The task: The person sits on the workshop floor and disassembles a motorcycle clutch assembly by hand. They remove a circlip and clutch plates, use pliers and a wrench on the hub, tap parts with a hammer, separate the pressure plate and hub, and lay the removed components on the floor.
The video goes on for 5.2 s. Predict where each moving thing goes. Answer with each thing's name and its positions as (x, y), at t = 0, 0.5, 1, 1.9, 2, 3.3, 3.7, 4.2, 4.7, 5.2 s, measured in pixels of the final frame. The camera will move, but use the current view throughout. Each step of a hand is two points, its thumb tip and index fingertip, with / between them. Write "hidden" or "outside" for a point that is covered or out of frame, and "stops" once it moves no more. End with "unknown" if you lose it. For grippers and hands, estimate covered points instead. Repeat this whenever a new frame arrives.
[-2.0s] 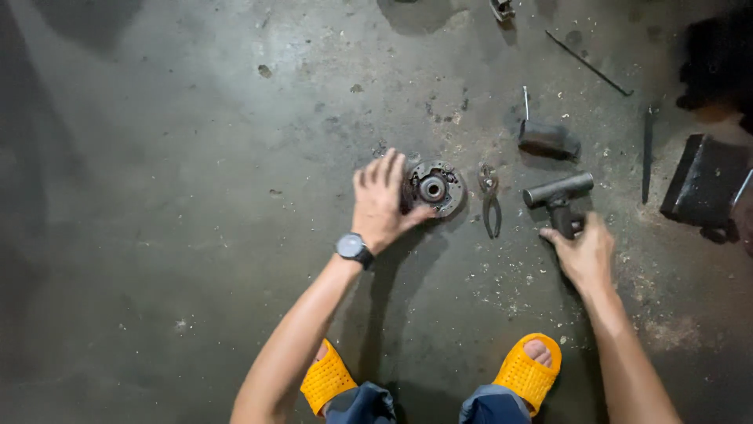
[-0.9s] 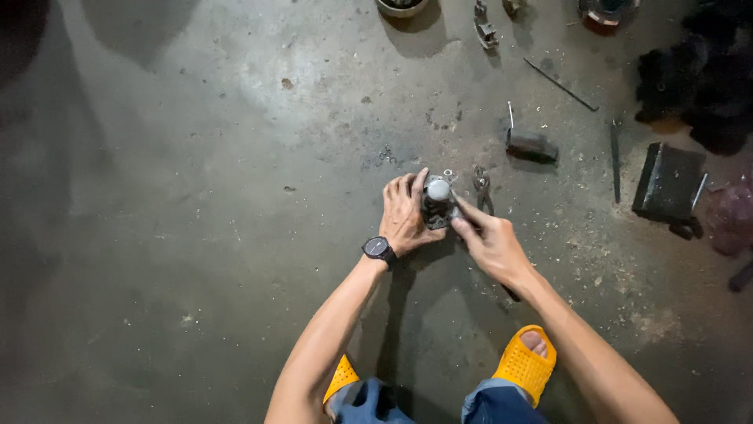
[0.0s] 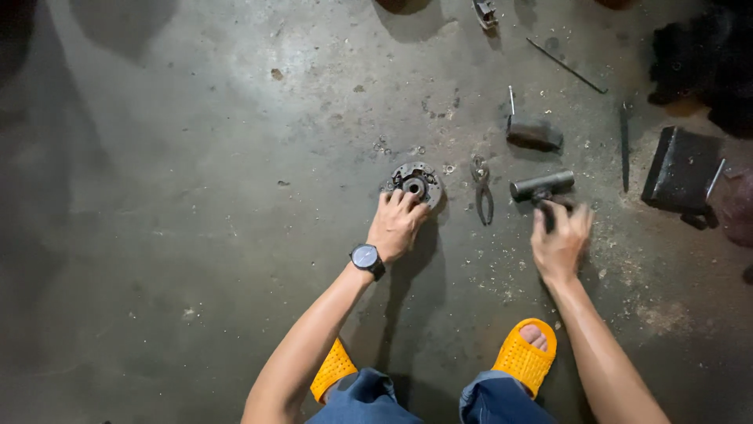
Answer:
steel hammer: (547, 210) (539, 212) (539, 212) (539, 212) (539, 212) (443, 209) (440, 221) (440, 221) (539, 200) (538, 203)
grey ring of worn clutch shoes: (415, 188) (407, 190) (407, 190) (407, 190) (407, 190) (409, 196) (410, 195) (416, 195) (325, 189) (318, 187)
left hand: (422, 220)/(423, 208) (390, 198)/(387, 186) (364, 177)/(361, 169) (358, 169)/(355, 162) (361, 175)/(354, 152) (428, 224)/(397, 168) (426, 224)/(396, 168) (434, 223)/(404, 161) (352, 213)/(307, 162) (402, 204)/(403, 189)
right hand: (535, 211)/(545, 201) (448, 173)/(452, 164) (423, 158)/(420, 147) (515, 165)/(525, 165) (533, 189)/(554, 181) (442, 232)/(441, 195) (436, 238)/(439, 203) (441, 243)/(442, 208) (531, 224)/(552, 202) (422, 190)/(421, 173)

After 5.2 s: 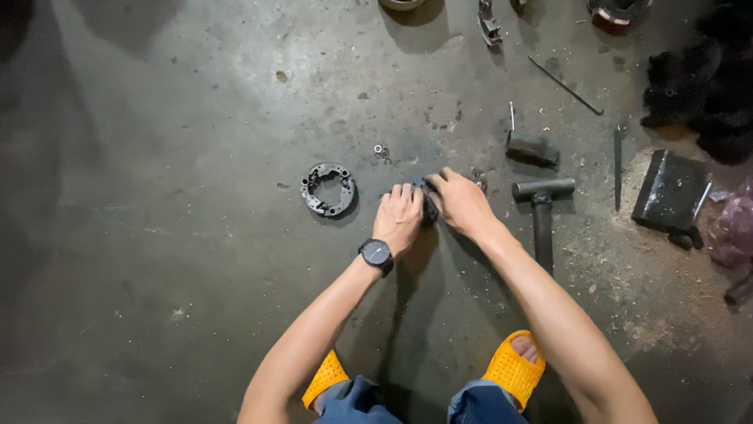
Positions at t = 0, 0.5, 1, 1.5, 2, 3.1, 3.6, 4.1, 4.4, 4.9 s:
curved clutch shoe with pale lining: (489, 26) (489, 26) (489, 26) (489, 26) (489, 26) (438, 239) (436, 230) (431, 229) (426, 232) (422, 234)
right hand: (433, 196)/(433, 179) (434, 228)/(433, 220) (440, 222)/(444, 208) (442, 216)/(446, 207) (479, 145)/(486, 139) (435, 247)/(438, 216) (431, 240)/(440, 213) (424, 236)/(436, 211) (425, 242)/(429, 215) (536, 18)/(551, 15)

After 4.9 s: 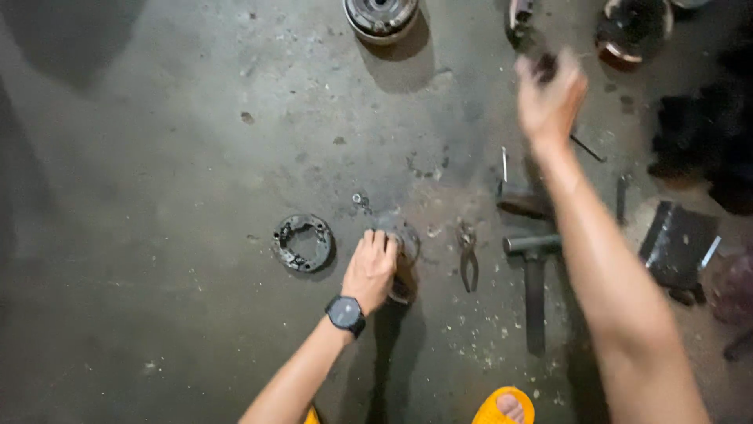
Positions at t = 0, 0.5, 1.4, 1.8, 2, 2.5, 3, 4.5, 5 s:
curved clutch shoe with pale lining: (400, 290) (400, 290) (400, 290) (400, 290) (400, 290) (400, 290) (400, 290) (345, 240) (369, 251)
curved clutch shoe with pale lining: hidden (521, 71) (420, 248) (421, 245) (427, 249) (427, 249) (427, 249) (379, 290) (384, 255)
curved clutch shoe with pale lining: (519, 16) (519, 16) (519, 16) (519, 16) (519, 16) (513, 11) (488, 209) (393, 230) (418, 239)
left hand: (384, 262)/(388, 239) (386, 257)/(387, 239) (387, 251)/(389, 243) (390, 251)/(391, 243) (388, 255)/(391, 242) (389, 253)/(389, 231) (386, 247)/(388, 233) (379, 251)/(388, 230) (398, 250)/(384, 212)
right hand: (520, 64)/(536, 61) (517, 76)/(522, 53) (410, 262)/(410, 233) (413, 260)/(414, 232) (452, 207)/(461, 185) (505, 22)/outside (509, 202)/(484, 184) (454, 235)/(466, 215) (445, 258)/(454, 224)

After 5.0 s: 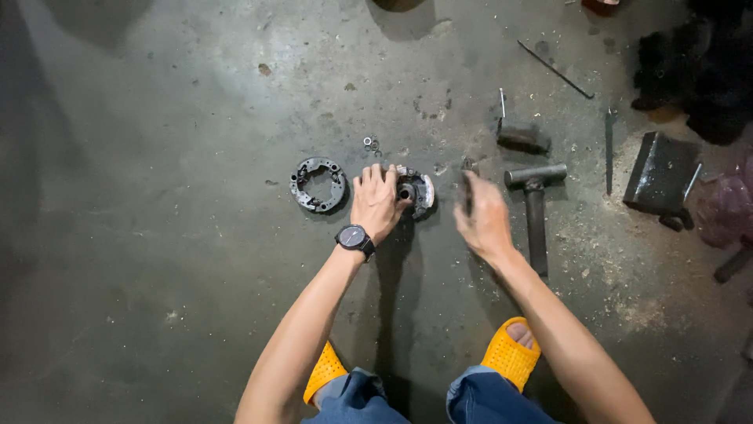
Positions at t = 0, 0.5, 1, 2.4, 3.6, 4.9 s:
metal pliers: (468, 188) (468, 188) (468, 188) (508, 178) hidden (488, 161)
round clutch hub plate: (407, 193) (412, 194) (416, 192) (387, 213) (425, 195) (424, 199)
curved clutch shoe with pale lining: (380, 207) (402, 217) (409, 214) hidden hidden (429, 222)
curved clutch shoe with pale lining: (394, 212) (398, 175) (400, 176) hidden hidden (404, 191)
curved clutch shoe with pale lining: (427, 191) (434, 189) (437, 184) hidden (439, 180) hidden
left hand: (408, 204)/(393, 167) (386, 225)/(373, 206) (406, 220)/(379, 166) (346, 188)/(392, 182) (417, 222)/(426, 173) (369, 165)/(364, 162)
right hand: (454, 209)/(461, 175) (447, 204)/(448, 170) (455, 203)/(454, 171) (499, 199)/(496, 180) (450, 163)/(453, 154) (425, 177)/(424, 167)

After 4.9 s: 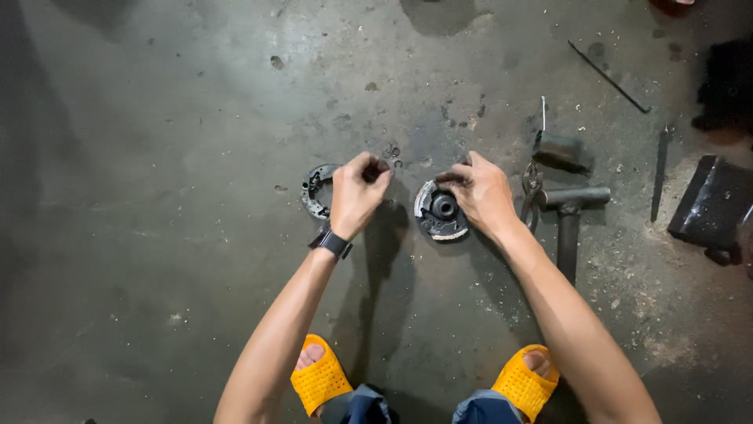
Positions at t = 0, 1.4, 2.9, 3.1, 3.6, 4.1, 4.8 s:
metal pliers: (531, 196) (531, 196) (531, 196) (531, 196) (531, 196) (532, 162) (445, 241)
round clutch hub plate: (445, 208) (436, 193) (440, 193) (439, 192) (436, 199) stops
curved clutch shoe with pale lining: (448, 233) (440, 218) (445, 220) stops
curved clutch shoe with pale lining: (424, 198) (415, 181) (420, 183) (419, 182) (418, 188) stops
left hand: (387, 171)/(382, 167) (413, 219)/(421, 206) (419, 219)/(414, 212) (420, 220)/(416, 211) (371, 153)/(376, 146) (397, 151)/(394, 147) (407, 200)/(410, 191)
right hand: (447, 185)/(446, 175) (446, 161)/(445, 149) (471, 207)/(467, 189) (473, 209)/(465, 195) (529, 170)/(537, 159) (507, 156)/(519, 155) (450, 222)/(444, 232)

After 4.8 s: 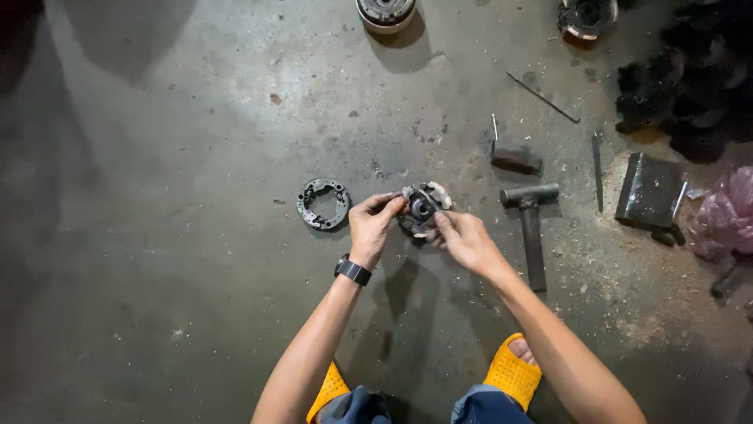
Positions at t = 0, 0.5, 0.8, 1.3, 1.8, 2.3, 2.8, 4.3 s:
metal pliers: (432, 213) (424, 221) (423, 216) (424, 215) (440, 197) (448, 204) (446, 215) (429, 173)
left hand: (398, 200)/(400, 194) (405, 208)/(402, 206) (407, 206)/(402, 203) (409, 207)/(405, 203) (412, 208)/(416, 210) (408, 183)/(406, 180) (416, 177)/(413, 176) (420, 197)/(417, 185)
right hand: (437, 217)/(433, 229) (423, 224)/(428, 230) (423, 223)/(427, 227) (425, 218)/(425, 231) (426, 210)/(424, 214) (447, 213)/(439, 225) (449, 222)/(440, 235) (441, 182)/(450, 197)

